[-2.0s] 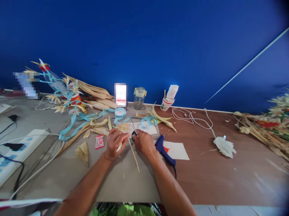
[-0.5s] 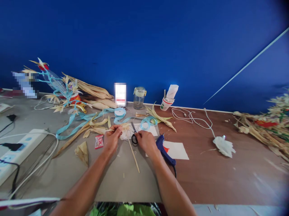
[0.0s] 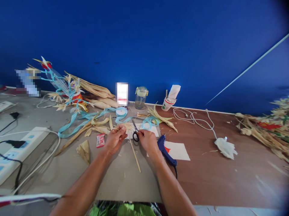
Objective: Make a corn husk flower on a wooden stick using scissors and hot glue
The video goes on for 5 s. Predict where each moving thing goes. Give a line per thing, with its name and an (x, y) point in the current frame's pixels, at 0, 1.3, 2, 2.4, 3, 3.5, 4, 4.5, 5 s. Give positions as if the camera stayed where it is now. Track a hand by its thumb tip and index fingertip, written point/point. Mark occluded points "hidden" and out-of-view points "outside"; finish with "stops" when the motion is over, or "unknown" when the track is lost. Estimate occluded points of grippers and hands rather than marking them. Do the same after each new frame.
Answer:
wooden stick: (135, 156) (135, 156) (135, 156) (135, 156) (135, 156) (135, 156) (130, 141) (145, 152) (142, 148)
small corn husk piece: (116, 130) (123, 131) (125, 134) (124, 135) (118, 131) (112, 128) (111, 128) (116, 130) (122, 133)
left hand: (126, 127)/(123, 132) (127, 128)/(126, 131) (134, 135)/(134, 132) (133, 135)/(132, 139) (130, 131)/(128, 135) (123, 125)/(121, 129) (124, 127)/(123, 129) (128, 129)/(126, 133) (132, 134)/(130, 138)
right hand: (139, 132)/(137, 134) (133, 135)/(131, 126) (136, 130)/(133, 131) (136, 130)/(137, 134) (148, 125)/(148, 130) (139, 132)/(136, 132) (131, 143)/(132, 142) (139, 135)/(137, 129) (132, 135)/(134, 141)

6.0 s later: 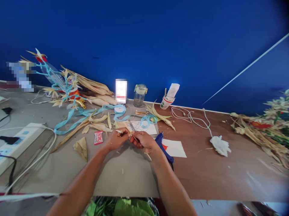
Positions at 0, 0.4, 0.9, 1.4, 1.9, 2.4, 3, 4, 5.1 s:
wooden stick: (141, 146) (142, 147) (147, 147) (140, 144) (140, 144) (141, 147) (148, 138) (131, 146) (131, 146)
small corn husk piece: (121, 132) (120, 132) (118, 131) (117, 129) (119, 131) (118, 133) (114, 129) (130, 132) (132, 132)
left hand: (130, 135)/(129, 138) (129, 136)/(128, 139) (128, 135)/(126, 138) (129, 132)/(126, 136) (130, 134)/(127, 137) (129, 136)/(125, 139) (126, 132)/(123, 135) (132, 134)/(132, 135) (132, 133)/(129, 134)
right hand: (131, 130)/(132, 141) (132, 130)/(133, 141) (139, 125)/(140, 136) (131, 128)/(130, 139) (130, 130)/(131, 143) (132, 130)/(135, 144) (145, 122)/(144, 133) (135, 129)/(135, 133) (137, 127)/(137, 130)

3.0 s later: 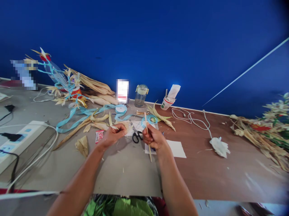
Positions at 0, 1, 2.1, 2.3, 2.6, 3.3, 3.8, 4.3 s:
wooden stick: (148, 137) (131, 149) stops
small corn husk piece: (115, 128) (131, 131) (133, 132) (133, 131) (133, 132) (133, 133) (132, 132) (130, 131)
left hand: (127, 131)/(124, 134) (133, 134)/(133, 134) (133, 132)/(130, 133) (134, 134)/(131, 132) (134, 136)/(133, 135) (135, 136)/(132, 137) (131, 130)/(131, 130) (132, 133)/(129, 134)
right hand: (146, 122)/(145, 133) (136, 129)/(136, 133) (138, 127)/(138, 130) (138, 128)/(138, 132) (136, 129)/(137, 134) (135, 131)/(136, 135) (135, 132)/(136, 130) (132, 137)/(135, 120)

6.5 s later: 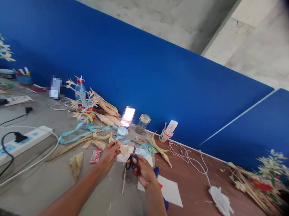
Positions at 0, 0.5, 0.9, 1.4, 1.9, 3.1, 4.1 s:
black-handled scissors: (133, 157) (127, 159) (120, 162) (121, 161) (122, 161) (134, 156) (134, 155)
small corn husk piece: (117, 143) (115, 142) (116, 142) (118, 146) (119, 146) (122, 148) (129, 152)
left hand: (122, 143)/(119, 145) (119, 140)/(117, 143) (119, 140)/(116, 144) (121, 142)/(118, 144) (122, 142)/(118, 145) (126, 146)/(123, 149) (131, 153)/(127, 156)
right hand: (133, 158)/(132, 155) (127, 157)/(124, 156) (118, 164)/(117, 160) (119, 162)/(118, 158) (119, 161)/(118, 159) (134, 162)/(136, 158) (134, 155)/(131, 155)

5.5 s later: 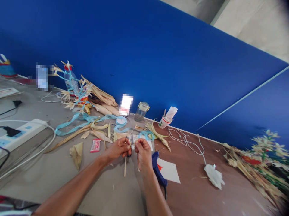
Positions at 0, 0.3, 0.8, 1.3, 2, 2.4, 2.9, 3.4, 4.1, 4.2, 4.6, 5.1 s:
small corn husk piece: (132, 146) (132, 147) (131, 148) (131, 146) (130, 146) (130, 144) (130, 142) (129, 142) (132, 145) (132, 145) (131, 143) (130, 141)
left hand: (132, 146)/(129, 145) (132, 147)/(130, 147) (132, 147)/(129, 147) (132, 147)/(129, 147) (131, 147)/(129, 147) (131, 147)/(128, 147) (128, 142)/(126, 142) (130, 143)/(125, 144) (131, 148)/(128, 147) (131, 148)/(128, 147) (130, 146)/(127, 146) (129, 143)/(125, 142)

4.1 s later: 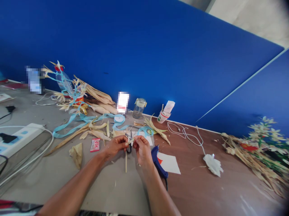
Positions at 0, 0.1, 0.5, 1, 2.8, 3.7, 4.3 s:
small corn husk piece: (131, 142) (131, 142) (130, 140) (129, 138) (126, 135) (117, 129) (117, 129)
left hand: (130, 144)/(127, 144) (130, 144)/(127, 144) (129, 143)/(126, 143) (127, 140)/(124, 140) (124, 136)/(121, 135) (119, 131)/(117, 132) (119, 132)/(117, 132)
right hand: (135, 137)/(135, 140) (135, 137)/(136, 140) (138, 137)/(138, 136) (135, 138)/(134, 140) (134, 139)/(132, 141) (125, 149)/(123, 146) (127, 147)/(125, 147)

